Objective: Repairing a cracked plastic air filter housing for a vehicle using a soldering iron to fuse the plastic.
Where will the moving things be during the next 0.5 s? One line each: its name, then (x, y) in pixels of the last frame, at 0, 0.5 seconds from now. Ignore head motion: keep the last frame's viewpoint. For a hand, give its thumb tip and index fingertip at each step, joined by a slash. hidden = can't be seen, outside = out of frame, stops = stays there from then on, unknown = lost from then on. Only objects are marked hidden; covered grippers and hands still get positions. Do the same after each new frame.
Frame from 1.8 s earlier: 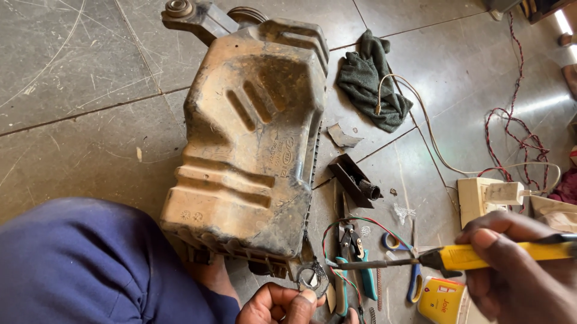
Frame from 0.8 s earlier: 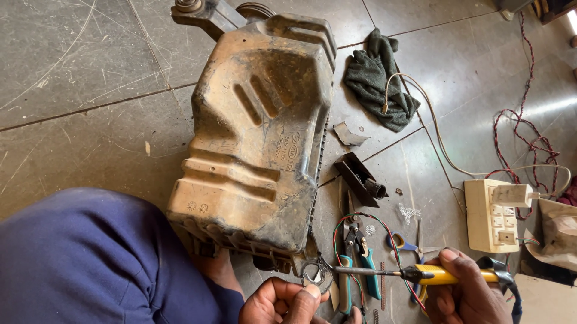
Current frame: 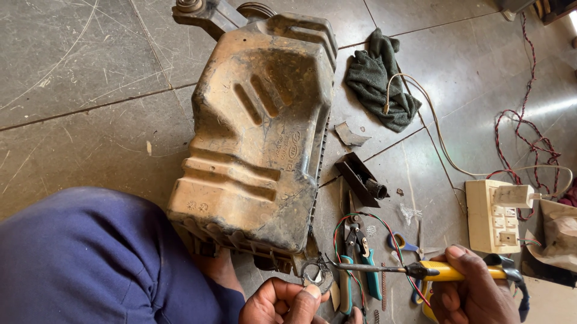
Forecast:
right hand: (460, 251)/(436, 266) (466, 256)/(452, 271)

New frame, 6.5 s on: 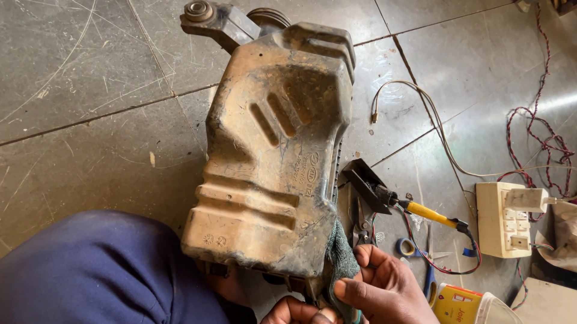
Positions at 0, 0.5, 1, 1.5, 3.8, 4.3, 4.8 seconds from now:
yellow soldering iron: (417, 209) (417, 209) (417, 209) hidden (468, 318) (440, 300) (433, 295)
dark green cloth: (341, 259) (338, 256) (345, 266) (332, 235) stops
dusty plastic air filter housing: hidden hidden (263, 165) (268, 154) (264, 153) (266, 155) (264, 158)
right hand: (346, 281)/(357, 261) (344, 282)/(356, 249) (382, 294)/(378, 278) (345, 319)/(359, 303) (502, 311)/(516, 306) (465, 275)/(478, 278) (459, 273)/(475, 270)

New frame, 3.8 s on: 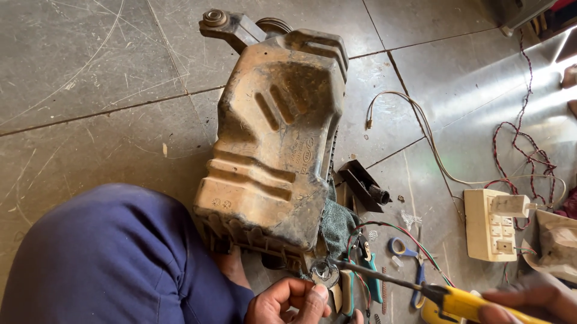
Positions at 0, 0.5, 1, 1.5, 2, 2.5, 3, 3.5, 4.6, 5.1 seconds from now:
yellow soldering iron: (458, 303) (435, 279) (429, 275) (423, 269) (417, 261) (418, 254) (417, 252) (413, 254) (403, 245) (403, 247)
dusty plastic air filter housing: (276, 146) (277, 148) (275, 151) (275, 151) (278, 152) (275, 149) (260, 148) (267, 149) (275, 149) (279, 150)
left hand: (321, 287)/(318, 300) (322, 290)/(317, 303) (321, 293)/(316, 305) (320, 293)/(317, 303) (321, 292)/(319, 302) (322, 314)/(313, 309) (316, 290)/(310, 293) stops
right hand: (488, 305)/(501, 302) (456, 267)/(468, 270) (452, 264)/(465, 262) (441, 260)/(459, 258) (436, 255)/(451, 251) (435, 248)/(448, 248) (435, 243)/(449, 243) (432, 244)/(447, 241) (417, 243)/(432, 234) (416, 244)/(432, 236)

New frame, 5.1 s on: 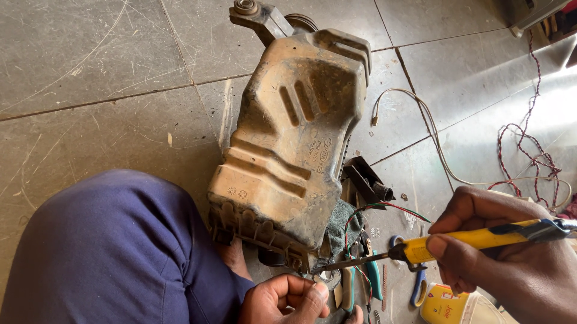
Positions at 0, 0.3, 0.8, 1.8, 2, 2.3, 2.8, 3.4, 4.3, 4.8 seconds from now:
yellow soldering iron: (423, 249) (423, 250) (420, 248) (419, 247) (418, 246) (418, 247) (418, 247) (421, 243) (417, 247) (410, 250)
right hand: (430, 244)/(446, 236) (429, 244)/(445, 237) (426, 243)/(443, 236) (423, 243)/(441, 234) (424, 242)/(441, 235) (424, 243)/(440, 235) (425, 242)/(442, 235) (435, 229)/(449, 228) (427, 240)/(443, 233) (421, 246)/(438, 235)

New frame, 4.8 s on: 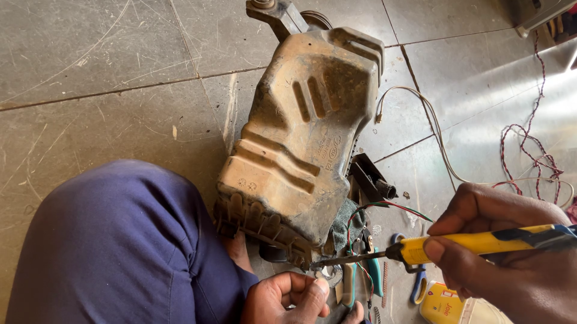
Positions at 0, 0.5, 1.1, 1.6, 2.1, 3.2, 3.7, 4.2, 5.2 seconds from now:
yellow soldering iron: (418, 250) (412, 254) (410, 256) (422, 250) (431, 249) (427, 250) (433, 243) (432, 244) (428, 238)
right hand: (430, 247)/(448, 237) (430, 259)/(445, 237) (426, 259)/(443, 240) (441, 246)/(457, 235) (448, 238)/(463, 236) (439, 242)/(455, 240) (450, 230)/(462, 234) (451, 233)/(463, 235) (443, 223)/(456, 231)

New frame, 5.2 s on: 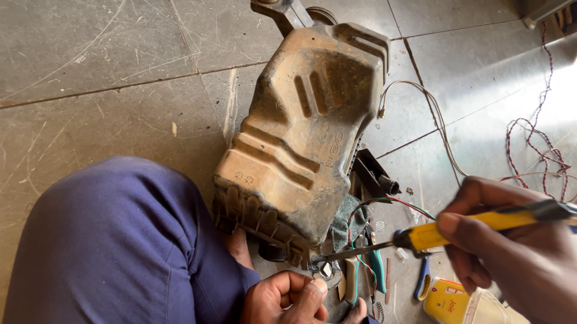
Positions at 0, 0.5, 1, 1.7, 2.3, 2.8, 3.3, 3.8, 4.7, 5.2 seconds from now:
yellow soldering iron: (428, 235) (422, 231) (422, 236) (410, 256) (427, 246) (442, 241) (469, 248) (492, 255) (434, 258) (442, 260)
right hand: (443, 219)/(456, 226) (434, 215)/(448, 223) (436, 221)/(450, 226) (428, 255)/(446, 240) (440, 239)/(458, 233) (462, 226)/(477, 229) unknown

